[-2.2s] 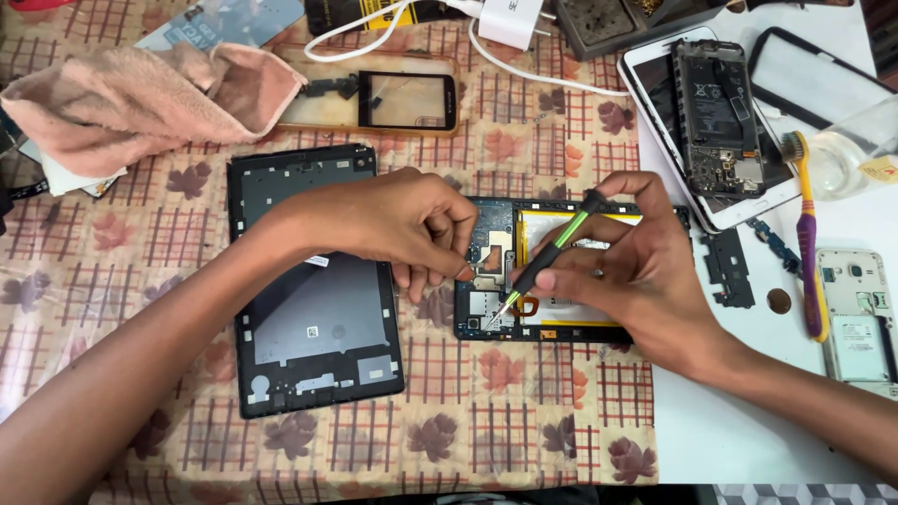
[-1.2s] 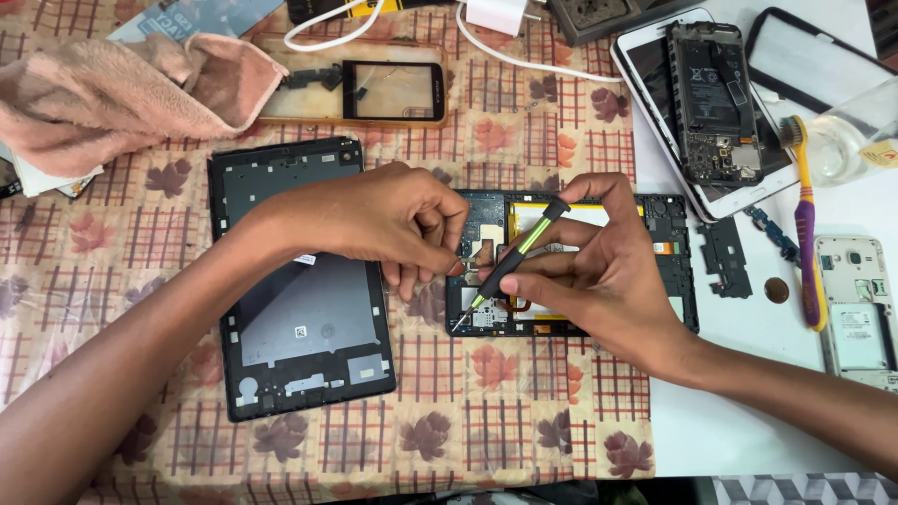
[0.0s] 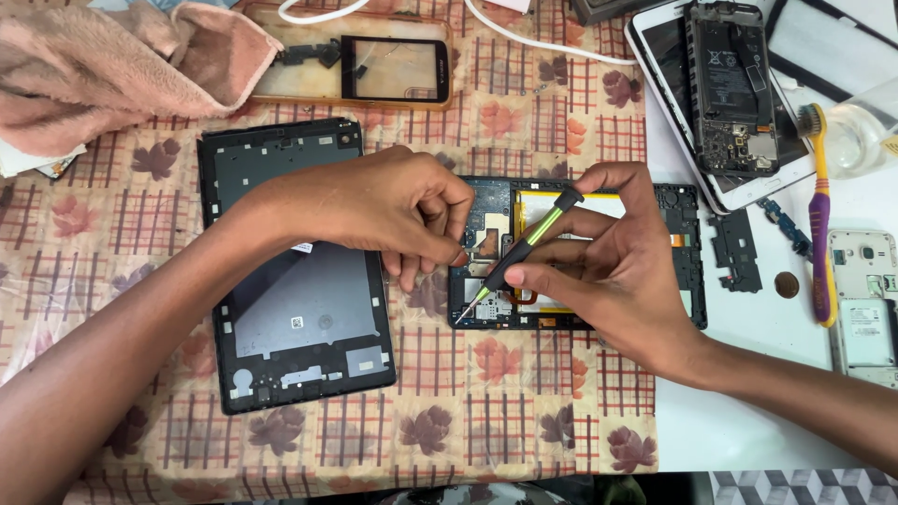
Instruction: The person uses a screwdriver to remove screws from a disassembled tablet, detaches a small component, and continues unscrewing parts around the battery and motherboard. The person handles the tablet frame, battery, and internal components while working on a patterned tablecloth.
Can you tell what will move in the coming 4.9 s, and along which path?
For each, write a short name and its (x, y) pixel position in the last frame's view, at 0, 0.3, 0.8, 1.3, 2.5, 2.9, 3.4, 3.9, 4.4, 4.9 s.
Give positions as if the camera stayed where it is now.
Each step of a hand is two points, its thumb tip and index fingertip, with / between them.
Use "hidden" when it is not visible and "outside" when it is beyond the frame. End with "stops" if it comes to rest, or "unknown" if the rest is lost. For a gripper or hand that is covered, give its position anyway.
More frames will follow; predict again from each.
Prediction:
black and green screwdriver: (522, 250) (523, 248) (521, 247) (540, 236) (538, 242) (535, 251) stops
left hand: (460, 261)/(437, 258) (460, 260)/(437, 258) (460, 262)/(437, 259) (464, 265)/(450, 262) (456, 275)/(454, 266) (451, 306)/(442, 290) (450, 316)/(437, 291) (447, 319)/(437, 294) (447, 325)/(435, 296) (442, 323)/(430, 298)
right hand: (530, 267)/(574, 188) (526, 267)/(576, 188) (523, 268)/(570, 191) (546, 256)/(593, 179) (544, 259)/(596, 180) (538, 272)/(588, 194) (536, 271)/(583, 196) (536, 270)/(586, 196) (536, 271)/(587, 197) (538, 269)/(593, 196)

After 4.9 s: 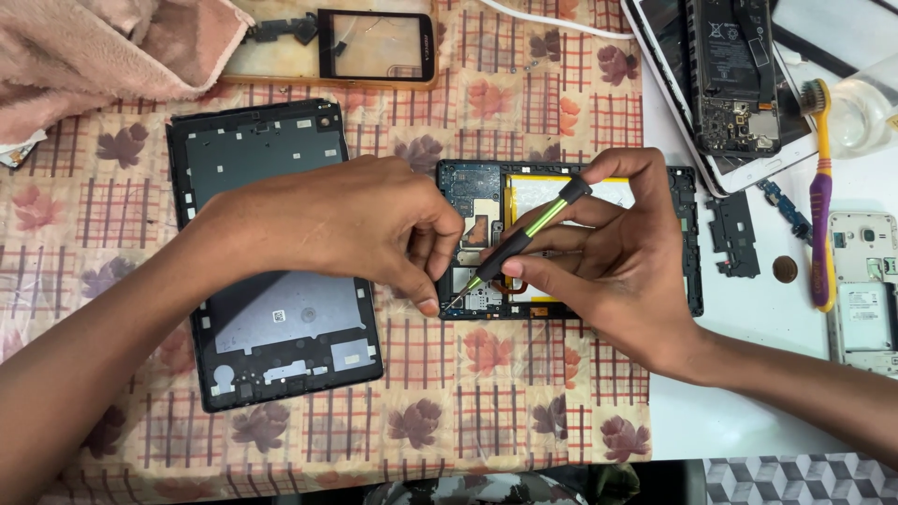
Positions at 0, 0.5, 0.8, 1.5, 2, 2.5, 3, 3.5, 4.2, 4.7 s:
black and green screwdriver: (521, 238) (515, 238) (514, 239) (527, 232) (536, 226) (540, 220) (554, 218) (553, 248) (542, 250) (539, 247)
left hand: (424, 313)/(412, 287) (426, 312)/(417, 283) (428, 315)/(416, 285) (424, 326)/(410, 285) (432, 326)/(437, 283) (443, 331)/(461, 301) (445, 326)/(450, 314) (440, 338)/(449, 316) (434, 342)/(437, 323) (439, 322)/(453, 305)
right hand: (525, 255)/(582, 177) (520, 259)/(576, 181) (520, 263)/(574, 183) (531, 252)/(589, 173) (541, 249)/(604, 163) (544, 248)/(612, 159) (556, 242)/(629, 159) (547, 273)/(633, 195) (536, 275)/(616, 199) (536, 271)/(615, 195)

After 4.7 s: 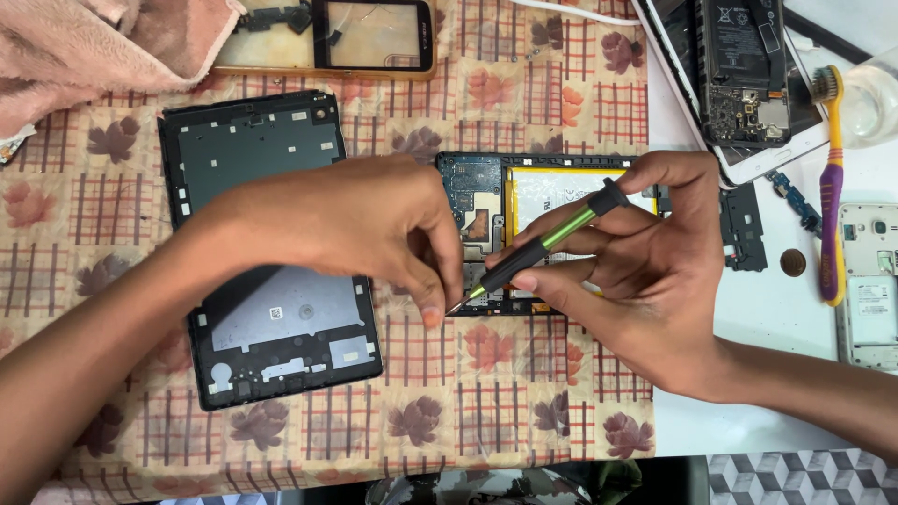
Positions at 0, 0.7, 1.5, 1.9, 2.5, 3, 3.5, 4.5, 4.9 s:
black and green screwdriver: (542, 244) (524, 272) (473, 277) (475, 281) (470, 293) (450, 301) (460, 338) (469, 312) (452, 302)
left hand: (441, 319)/(455, 302) (435, 271)/(440, 264) (436, 263)/(444, 257) (436, 266)/(438, 259) (435, 261)/(437, 257) (435, 257)/(437, 256) (436, 263)/(438, 259) (435, 264)/(435, 258) (434, 260)/(439, 252)
right hand: (538, 268)/(618, 192) (516, 304)/(593, 235) (475, 312)/(503, 240) (475, 321)/(496, 250) (480, 332)/(490, 282) (477, 312)/(490, 287) (464, 341)/(472, 323) (453, 339)/(498, 297) (500, 340)/(529, 308)

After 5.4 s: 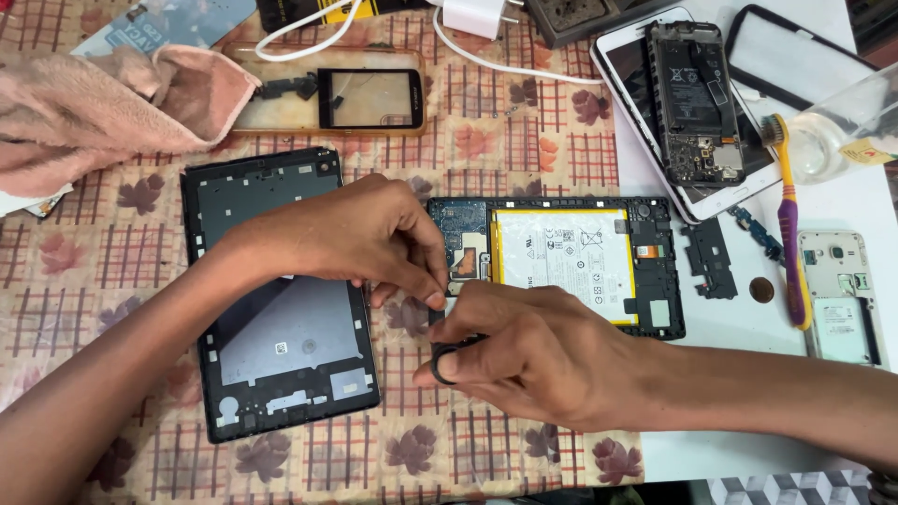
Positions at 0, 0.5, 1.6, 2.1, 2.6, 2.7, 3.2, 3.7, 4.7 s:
black and green screwdriver: (442, 358) (432, 345) (424, 359) (421, 377) (427, 382) (456, 316) (565, 63) (548, 79) (551, 72)
right hand: (440, 374)/(475, 344) (452, 368)/(472, 336) (458, 372)/(470, 348) (446, 398)/(440, 378) (459, 396)/(456, 377) (462, 326)/(480, 331) (562, 75)/(634, 39) (555, 87)/(618, 53) (558, 79)/(631, 19)

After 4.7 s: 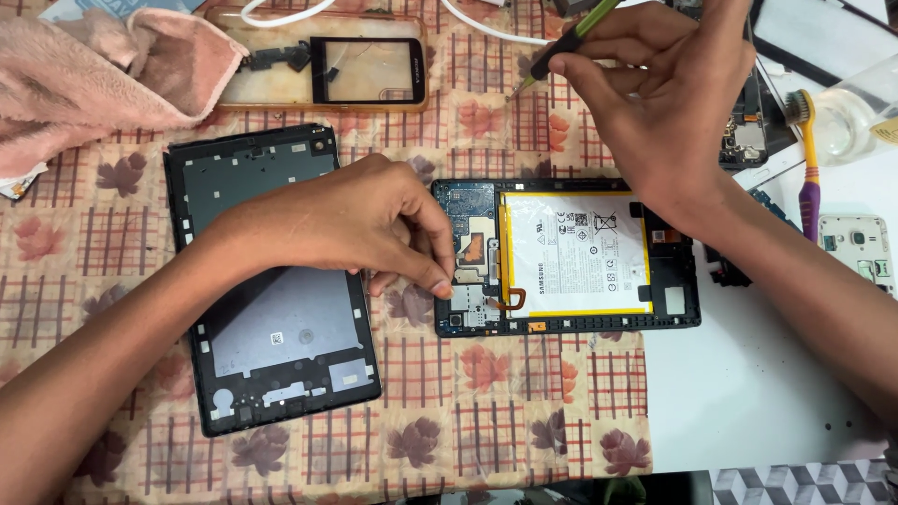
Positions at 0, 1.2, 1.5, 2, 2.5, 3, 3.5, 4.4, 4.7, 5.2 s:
black and green screwdriver: (570, 39) (573, 39) (568, 44) (563, 45) (567, 43) (525, 177) (512, 175) (495, 172) (494, 173) (484, 227)
left hand: (438, 294)/(442, 284) (437, 290)/(444, 284) (439, 289)/(443, 282) (437, 290)/(436, 286) (437, 293)/(442, 286) (437, 220)/(432, 202) (442, 179)/(449, 163) (442, 178)/(461, 167) unknown
right hand: (575, 49)/outside (582, 46)/(641, 2) (574, 49)/outside (567, 57)/outside (565, 44)/outside (537, 214)/(609, 99) (512, 207)/(569, 104) (497, 198)/(548, 106) (494, 201)/(545, 109) (475, 248)/(532, 188)

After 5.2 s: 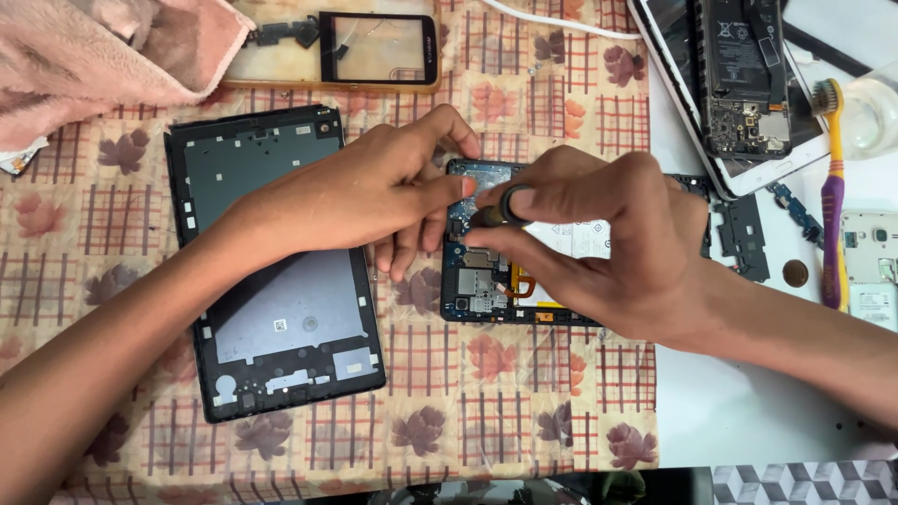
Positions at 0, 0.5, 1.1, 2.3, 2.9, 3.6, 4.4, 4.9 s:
black and green screwdriver: (497, 212) (480, 192) (493, 188) (490, 179) (507, 168) (493, 188) (491, 183) (494, 172)
right hand: (487, 234)/(550, 171) (493, 229)/(537, 178) (494, 226)/(541, 168) (496, 224)/(535, 155) (496, 205)/(550, 141) (490, 222)/(531, 164) (482, 217)/(525, 142) (501, 205)/(533, 132)

